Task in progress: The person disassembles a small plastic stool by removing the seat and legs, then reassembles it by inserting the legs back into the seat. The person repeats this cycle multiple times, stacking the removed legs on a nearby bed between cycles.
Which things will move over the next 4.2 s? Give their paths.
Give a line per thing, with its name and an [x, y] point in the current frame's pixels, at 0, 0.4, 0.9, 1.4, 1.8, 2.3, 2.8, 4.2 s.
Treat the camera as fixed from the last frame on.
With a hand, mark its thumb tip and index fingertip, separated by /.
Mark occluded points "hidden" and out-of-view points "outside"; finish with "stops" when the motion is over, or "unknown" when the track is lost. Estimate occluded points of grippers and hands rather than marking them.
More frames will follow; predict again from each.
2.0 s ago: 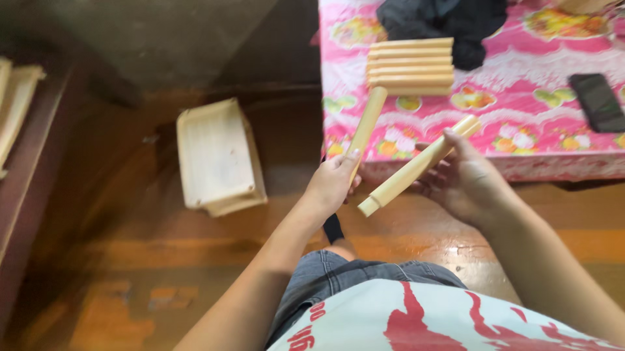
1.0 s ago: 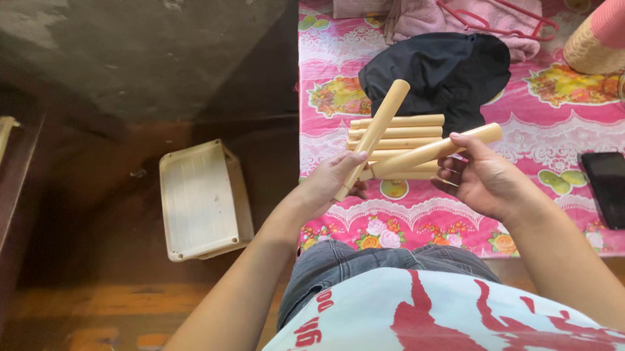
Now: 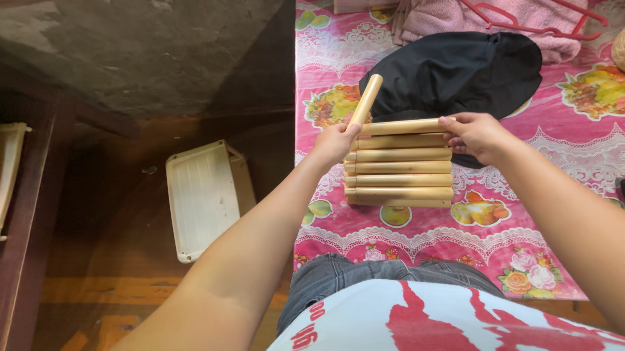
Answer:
cream plastic tube leg: [402, 127] [398, 122] [399, 140] [389, 158] stops
cream plastic tube leg: [359, 114] [356, 111] [347, 126] [375, 155] [393, 208] [398, 184] [406, 178] [380, 168]
left hand: [359, 125]/[356, 135] [357, 121]/[353, 129] [349, 138]/[343, 148] [364, 168]/[359, 172] [365, 202]/[357, 198] [351, 174]/[339, 171] [354, 174]/[342, 171] [351, 192]/[353, 191]
right hand: [442, 119]/[439, 125] [438, 117]/[441, 118] [444, 138]/[445, 132] [462, 128]/[447, 134] [449, 167]/[438, 172] [453, 168]/[445, 174] [453, 176]/[445, 175] [447, 190]/[441, 189]

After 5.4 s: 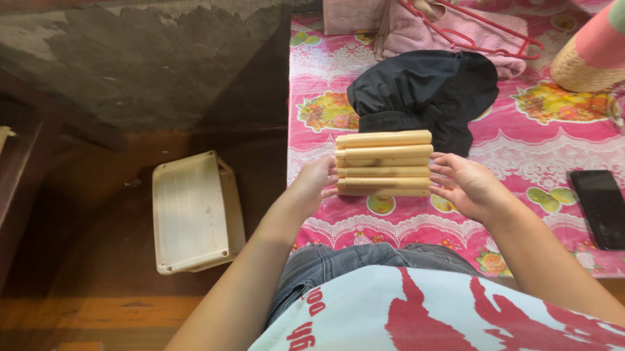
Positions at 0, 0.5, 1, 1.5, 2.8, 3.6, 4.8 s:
left hand: [334, 158]/[344, 163] [296, 167]/[315, 160] [239, 192]/[264, 184] [157, 242]/[188, 226] outside outside outside
right hand: [439, 160]/[428, 156] [405, 161]/[388, 156] [344, 179]/[331, 177] [265, 203]/[257, 197] outside outside outside

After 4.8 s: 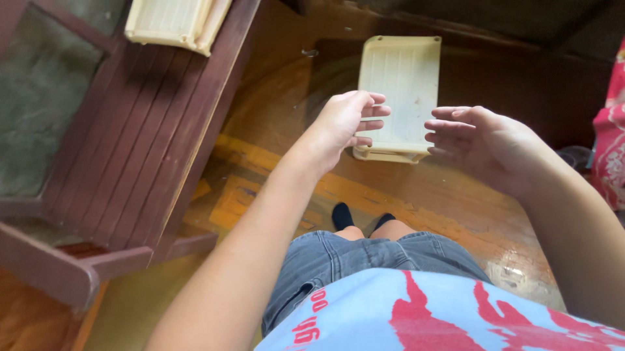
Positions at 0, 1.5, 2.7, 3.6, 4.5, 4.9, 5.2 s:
cream plastic two-tier stool: [398, 98] [398, 98] [334, 123] [334, 124] [335, 125] [337, 127] [340, 125]
left hand: [368, 97]/[385, 99] [353, 142]/[353, 141] [348, 141]/[342, 139] [356, 140]/[355, 143] [355, 147]/[357, 148] [303, 127]/[310, 128] [305, 124]/[307, 127]
right hand: [459, 114]/[437, 114] [366, 139]/[362, 141] [350, 152]/[350, 145] [350, 155]/[349, 153] [363, 163]/[362, 155] [360, 148]/[365, 154] [358, 151]/[360, 152]

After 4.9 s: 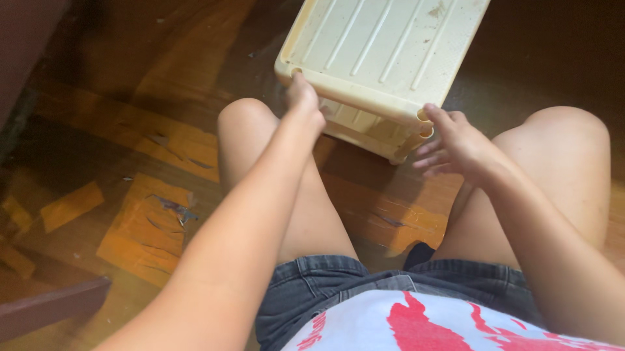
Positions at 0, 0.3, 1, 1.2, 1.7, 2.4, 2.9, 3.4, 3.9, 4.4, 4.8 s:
cream plastic two-tier stool: [383, 49] [390, 47] [439, 50] [439, 54] [447, 56] [441, 61] [447, 67] [459, 54] [439, 60] [428, 49] [394, 72]
left hand: [299, 70]/[311, 75] [302, 69]/[306, 77] [383, 116]/[381, 125] [367, 102]/[368, 110] [376, 109]/[379, 114] [374, 111]/[373, 117] [377, 131]/[379, 133] [398, 84]/[398, 88] [375, 113]/[376, 115] [383, 106]/[364, 98] [386, 112]/[366, 126]
right hand: [433, 110]/[435, 124] [426, 117]/[424, 120] [533, 109]/[526, 111] [437, 140]/[436, 133] [384, 138]/[384, 143] [381, 144]/[383, 136] [381, 152]/[380, 152] [390, 136]/[390, 138] [389, 150]/[395, 131] [449, 123]/[459, 108] [469, 144]/[459, 145]

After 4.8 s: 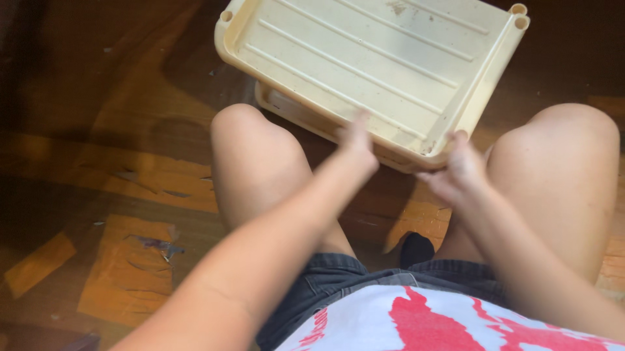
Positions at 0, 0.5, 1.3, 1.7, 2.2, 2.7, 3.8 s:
cream plastic two-tier stool: [371, 73] [392, 50] [433, 56] [437, 54] [440, 60] [446, 63] [440, 59]
left hand: [367, 113]/[350, 129] [329, 89]/[325, 93] [398, 150]/[399, 154] [362, 102]/[366, 116] [387, 108]/[384, 112] [396, 117]/[390, 121] [381, 117]/[393, 122]
right hand: [450, 136]/[441, 138] [495, 98]/[481, 100] [449, 92]/[428, 101] [445, 117]/[435, 106] [372, 143]/[366, 133] [370, 157]/[377, 142] [401, 165]/[387, 145]

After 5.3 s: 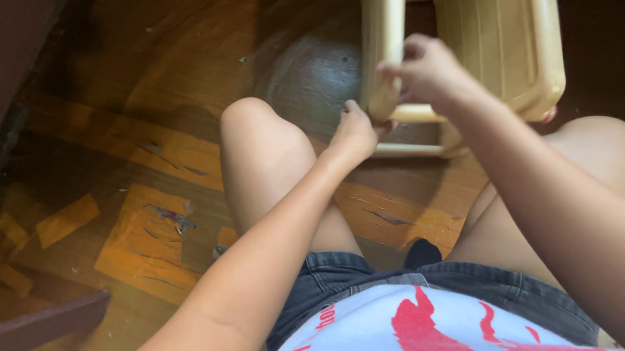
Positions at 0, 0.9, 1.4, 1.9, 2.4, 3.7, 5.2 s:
cream plastic two-tier stool: [454, 63] [450, 64] [444, 63] [443, 64] [446, 61] [367, 62] [381, 63]
left hand: [397, 124]/[355, 106] [403, 128]/[404, 84] [396, 126]/[400, 87] [398, 133]/[399, 90] [396, 88]/[401, 51] [423, 139]/[423, 133] [314, 57]/[319, 50]
right hand: [381, 65]/[388, 58] [412, 138]/[412, 113] [391, 135]/[402, 133] [397, 145]/[410, 141] [389, 128]/[403, 131] [433, 99]/[433, 104] [493, 53]/[483, 51]

